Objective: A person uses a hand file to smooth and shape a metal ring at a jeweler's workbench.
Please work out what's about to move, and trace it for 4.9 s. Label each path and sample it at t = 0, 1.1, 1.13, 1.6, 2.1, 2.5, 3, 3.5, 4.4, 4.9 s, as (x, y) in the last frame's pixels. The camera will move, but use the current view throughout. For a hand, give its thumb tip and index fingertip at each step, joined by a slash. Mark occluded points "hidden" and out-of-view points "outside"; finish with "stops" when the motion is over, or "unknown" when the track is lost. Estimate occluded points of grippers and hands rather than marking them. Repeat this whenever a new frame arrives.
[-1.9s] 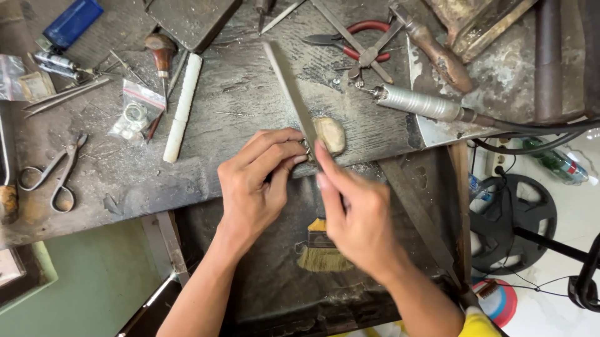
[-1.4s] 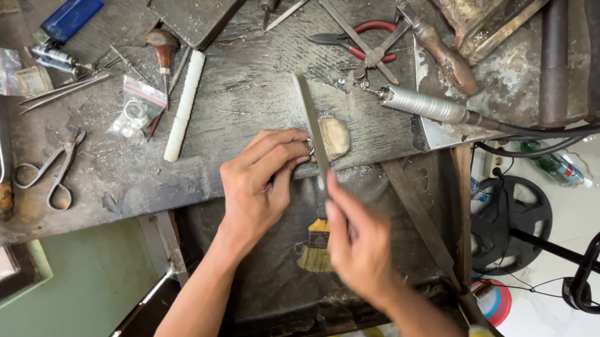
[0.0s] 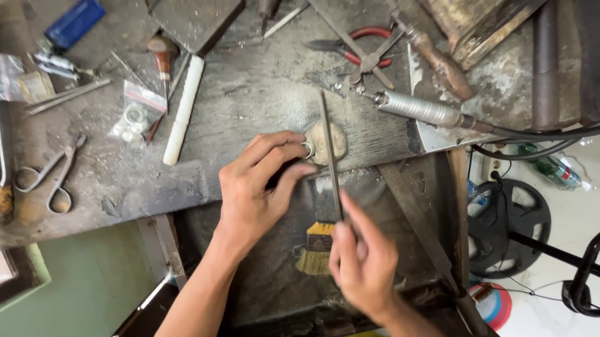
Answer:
flat metal hand file: (332, 159) (324, 146) (329, 158) (309, 130) (307, 127) (330, 210) (330, 193) (332, 141) (322, 160) (331, 197)
left hand: (314, 161)/(305, 155) (299, 151)/(306, 158) (298, 151)/(306, 157) (299, 152)/(306, 158) (295, 151)/(306, 161) (304, 153)/(308, 158) (306, 154)/(308, 156) (294, 153)/(305, 161) stops
right hand: (341, 231)/(340, 199) (341, 217)/(335, 184) (339, 231)/(334, 199) (336, 199)/(331, 165) (327, 192)/(324, 161) (336, 263)/(335, 235) (338, 252)/(336, 225) (342, 216)/(342, 188) (329, 216)/(334, 194) (332, 238)/(337, 220)

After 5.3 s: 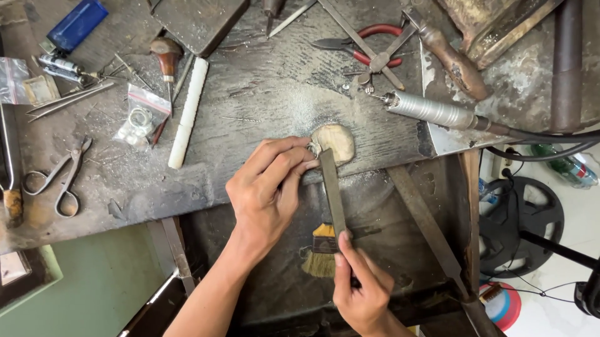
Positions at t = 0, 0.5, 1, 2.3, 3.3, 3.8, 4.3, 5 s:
small silver ring: (314, 150) (315, 150) (315, 151) (317, 151) (303, 163) (292, 164) (308, 179) (323, 190)
flat metal hand file: (337, 215) (339, 209) (342, 196) (338, 219) (368, 141) (359, 132) stops
left hand: (305, 152)/(312, 158) (304, 152)/(311, 159) (301, 153)/(310, 160) (295, 152)/(313, 161) (304, 169)/(294, 159) (297, 173)/(289, 164) (311, 181)/(310, 173) (322, 192)/(313, 169)
right hand: (340, 254)/(346, 237) (341, 256)/(346, 233) (347, 252)/(350, 224) (337, 259)/(341, 241) (388, 188)/(387, 154) (387, 184)/(399, 143) (360, 207)/(358, 202) (338, 198)/(334, 187)

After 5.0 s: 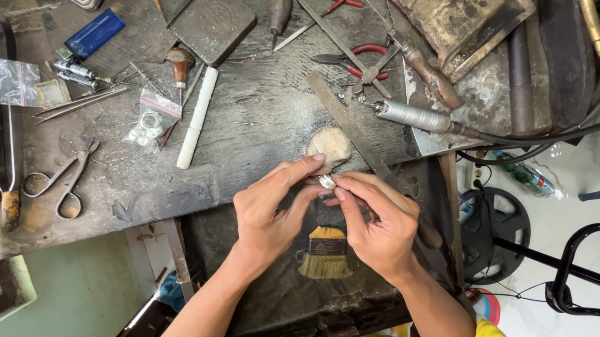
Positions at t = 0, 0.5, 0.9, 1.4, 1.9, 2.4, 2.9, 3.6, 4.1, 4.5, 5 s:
small silver ring: (326, 182) (328, 181) (335, 181) (334, 182) (341, 181) (341, 172) (351, 152) stops
flat metal hand file: (353, 133) (353, 133) (353, 133) (353, 133) (353, 133) (353, 133) (364, 162) (365, 195) (355, 158) (339, 114) (372, 206)
left hand: (326, 184)/(319, 161) (331, 185)/(328, 176) (329, 193)/(325, 174) (326, 186)/(329, 176) (332, 185)/(340, 174) (346, 176)/(346, 157) (352, 155)/(338, 127) (353, 159)/(350, 146) stops
right hand: (340, 189)/(335, 179) (341, 188)/(336, 180) (344, 188)/(345, 174) (337, 192)/(343, 176) (341, 192)/(344, 182) (390, 187)/(398, 166) (374, 229)/(385, 199) (372, 245)/(378, 223) (368, 214)/(373, 188) (360, 185)/(362, 156) (381, 252)/(385, 231)

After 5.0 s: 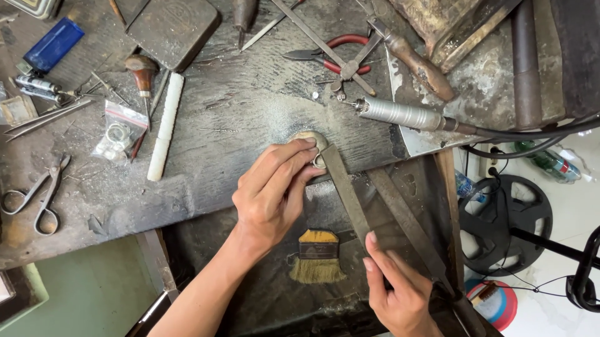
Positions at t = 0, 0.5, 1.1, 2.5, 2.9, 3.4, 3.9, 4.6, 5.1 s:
flat metal hand file: (356, 213) (339, 177) (314, 112) (354, 198) (339, 175) (333, 127) (339, 177) (359, 203) (313, 126)
right hand: (367, 261)/(372, 238) (359, 233)/(361, 207) (340, 194)/(344, 169) (368, 252)/(374, 230) (358, 230)/(362, 207) (353, 203)/(360, 181) (359, 233)/(362, 209) (371, 253)/(377, 231) (345, 198)/(347, 171)

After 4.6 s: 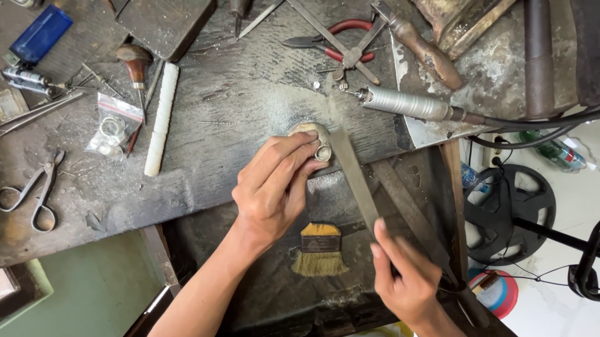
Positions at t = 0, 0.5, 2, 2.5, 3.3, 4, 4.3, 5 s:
flat metal hand file: (363, 197) (314, 116) (352, 185) (325, 117) (301, 105) (336, 155) (353, 169) (334, 153)
right hand: (374, 247)/(381, 225) (348, 191)/(350, 163) (374, 239)/(376, 215) (353, 194)/(358, 168) (339, 186)/(336, 153) (358, 221)/(362, 193) (371, 240)/(377, 213) (359, 218)/(361, 188)

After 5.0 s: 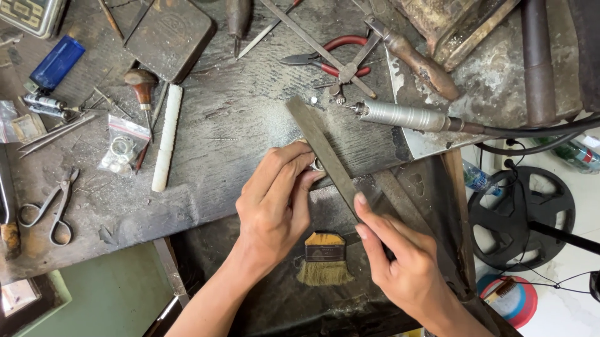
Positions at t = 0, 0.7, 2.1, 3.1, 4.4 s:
flat metal hand file: (333, 165) (355, 207) (300, 120) (338, 147) (339, 178)
right hand: (359, 229)/(360, 199) (376, 263)/(379, 239) (342, 196)/(336, 161) (364, 222)/(368, 192) (365, 240)/(366, 211)

